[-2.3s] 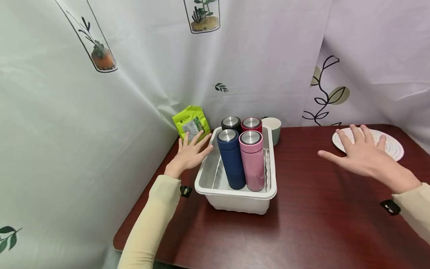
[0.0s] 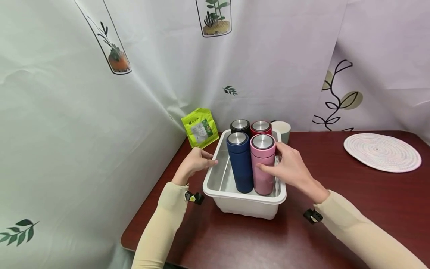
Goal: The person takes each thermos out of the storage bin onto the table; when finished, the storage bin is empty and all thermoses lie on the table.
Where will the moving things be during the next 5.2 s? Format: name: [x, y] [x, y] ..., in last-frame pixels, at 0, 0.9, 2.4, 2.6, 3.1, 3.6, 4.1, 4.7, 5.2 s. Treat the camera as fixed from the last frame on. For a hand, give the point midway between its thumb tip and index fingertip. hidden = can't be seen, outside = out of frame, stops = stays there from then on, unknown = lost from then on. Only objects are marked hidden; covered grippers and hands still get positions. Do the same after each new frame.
pink thermos: [263, 164] [272, 142] [305, 131] [305, 136] [303, 144] stops
right hand: [261, 157] [271, 131] [308, 121] [308, 127] [305, 135] [305, 134] [308, 138] [288, 132] [263, 137]

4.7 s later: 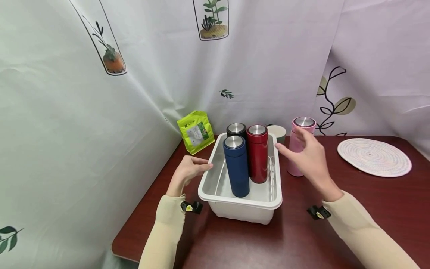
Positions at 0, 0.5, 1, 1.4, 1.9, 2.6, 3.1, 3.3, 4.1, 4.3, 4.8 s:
red thermos: [258, 154] [258, 154] [257, 154] [258, 156] [263, 150] [263, 140] [276, 134] [288, 132] [311, 141] [313, 144] [322, 147]
right hand: [285, 136] [260, 141] [257, 145] [257, 145] [263, 140] [266, 130] [284, 121] [296, 119] [326, 132] [328, 134] [335, 138]

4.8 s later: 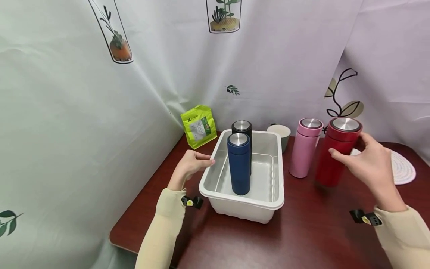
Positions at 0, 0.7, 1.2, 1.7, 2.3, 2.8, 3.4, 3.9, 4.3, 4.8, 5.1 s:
red thermos: [337, 152] [344, 153] stops
right hand: [343, 142] [347, 144] [346, 144] [359, 140] [353, 141] [317, 139] [273, 143] [246, 152] [240, 156] stops

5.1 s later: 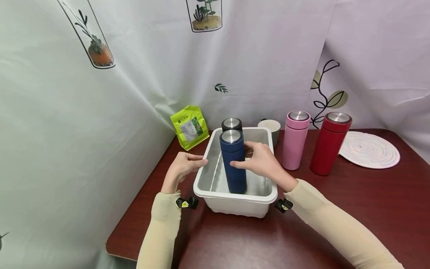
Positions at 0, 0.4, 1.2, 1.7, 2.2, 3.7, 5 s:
navy blue thermos: [234, 162] [237, 159] [252, 149] [268, 133] [290, 123] [345, 151] [370, 149]
right hand: [231, 156] [236, 153] [252, 141] [269, 128] [292, 119] [355, 146] [378, 144]

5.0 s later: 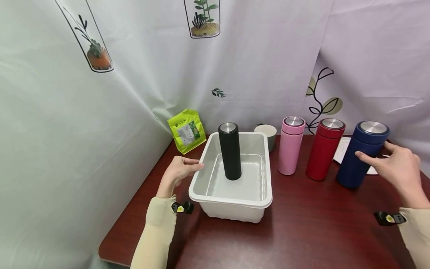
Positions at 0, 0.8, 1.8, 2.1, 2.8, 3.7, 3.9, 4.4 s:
right hand: [369, 151] [372, 148] [340, 151] [313, 146] [264, 140] [231, 142] [227, 145] [228, 146]

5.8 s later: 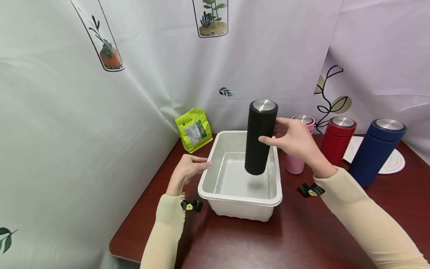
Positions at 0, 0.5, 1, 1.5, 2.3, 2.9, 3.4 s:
black thermos: [259, 137] [273, 126] [295, 122] [318, 128] [337, 151] [363, 165] [392, 164]
right hand: [260, 133] [275, 123] [298, 117] [323, 125] [345, 150] [370, 158] [400, 156]

